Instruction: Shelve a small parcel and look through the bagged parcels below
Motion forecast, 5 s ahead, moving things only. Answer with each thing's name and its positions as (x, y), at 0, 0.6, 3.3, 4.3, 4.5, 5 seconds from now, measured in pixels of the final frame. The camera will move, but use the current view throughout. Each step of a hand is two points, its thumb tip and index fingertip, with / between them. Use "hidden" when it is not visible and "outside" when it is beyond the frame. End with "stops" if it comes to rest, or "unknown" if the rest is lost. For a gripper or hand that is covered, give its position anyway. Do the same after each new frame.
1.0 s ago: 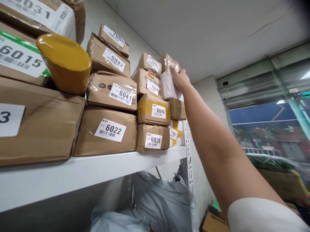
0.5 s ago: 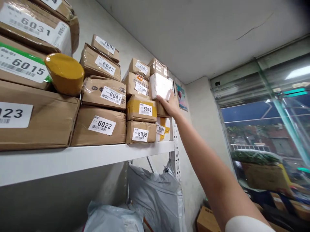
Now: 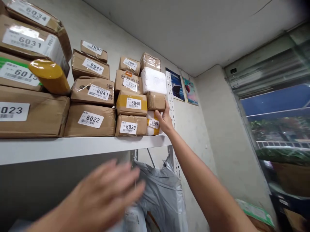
left hand: (133, 187)/(146, 170) (153, 119)/(157, 103) unknown

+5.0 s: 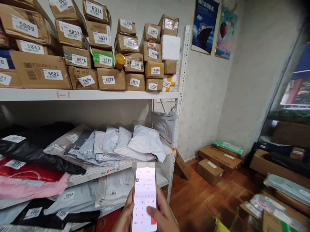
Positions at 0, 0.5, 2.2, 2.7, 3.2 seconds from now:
smartphone: (145, 199) (147, 198) hidden hidden (124, 155)
pale mailer bag with teal mark: (110, 139) (110, 139) (110, 139) (108, 133) (102, 133)
left hand: (131, 199)/(137, 184) (137, 227)/(137, 186) (129, 173)/(126, 168) (118, 143)/(121, 143) (107, 147)/(111, 141)
right hand: (149, 207)/(147, 183) (155, 204)/(149, 179) unknown

